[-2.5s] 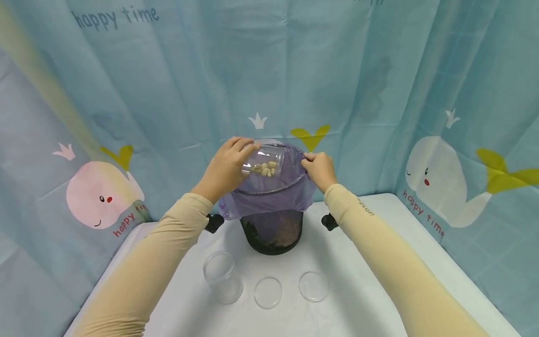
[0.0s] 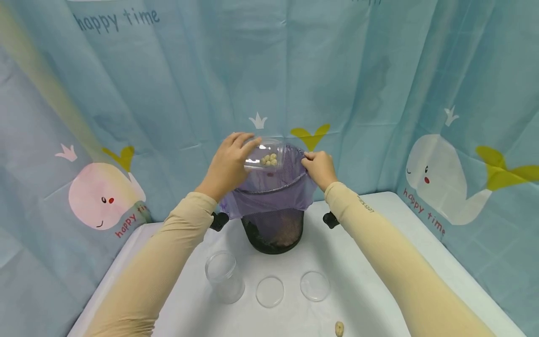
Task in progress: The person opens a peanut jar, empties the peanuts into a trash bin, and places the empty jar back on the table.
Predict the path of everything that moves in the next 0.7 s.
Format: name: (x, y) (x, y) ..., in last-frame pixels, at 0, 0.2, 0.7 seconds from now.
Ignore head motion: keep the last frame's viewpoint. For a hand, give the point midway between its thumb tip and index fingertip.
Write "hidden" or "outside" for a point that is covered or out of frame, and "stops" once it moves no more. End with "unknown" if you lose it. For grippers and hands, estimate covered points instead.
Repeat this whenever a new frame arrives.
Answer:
clear plastic jar: (264, 154) (266, 165) (263, 153)
bunch of peanuts: (269, 159) (273, 175) (270, 157)

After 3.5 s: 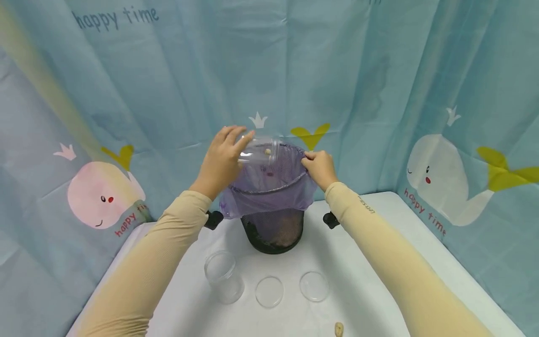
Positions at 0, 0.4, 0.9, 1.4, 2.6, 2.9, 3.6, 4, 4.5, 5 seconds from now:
clear plastic jar: (257, 151) (258, 146) (261, 159) (256, 165) (263, 205) (272, 217) (284, 249) (288, 262) (290, 278) (295, 291)
left hand: (241, 147) (241, 145) (242, 155) (238, 165) (246, 206) (253, 221) (269, 256) (275, 268) (282, 286) (289, 301)

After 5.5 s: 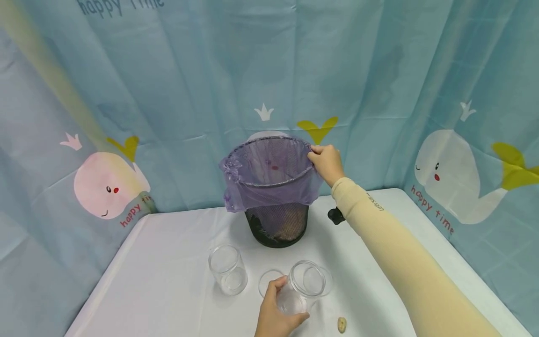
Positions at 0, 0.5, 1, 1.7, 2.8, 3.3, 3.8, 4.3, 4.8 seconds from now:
left hand: (295, 299) (296, 300) (296, 303) (290, 300) (211, 188) (219, 154) (222, 154) (225, 158) (224, 159)

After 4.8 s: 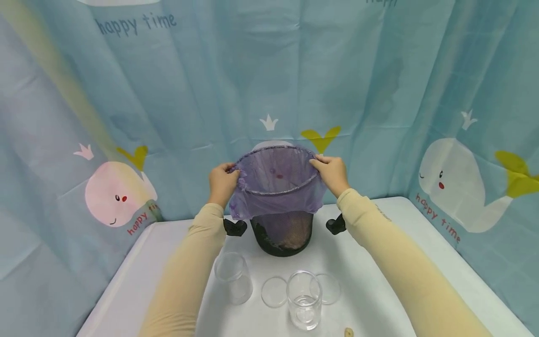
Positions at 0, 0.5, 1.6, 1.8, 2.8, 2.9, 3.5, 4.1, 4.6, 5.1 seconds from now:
single peanut in shell: (349, 333) (349, 333) (349, 333) (349, 333) (349, 333) (349, 333) (349, 333) (347, 334) (346, 335) (344, 301)
right hand: (308, 157) (310, 162) (335, 224) (341, 245) (348, 324) (347, 326) (343, 335) outside outside (337, 304)

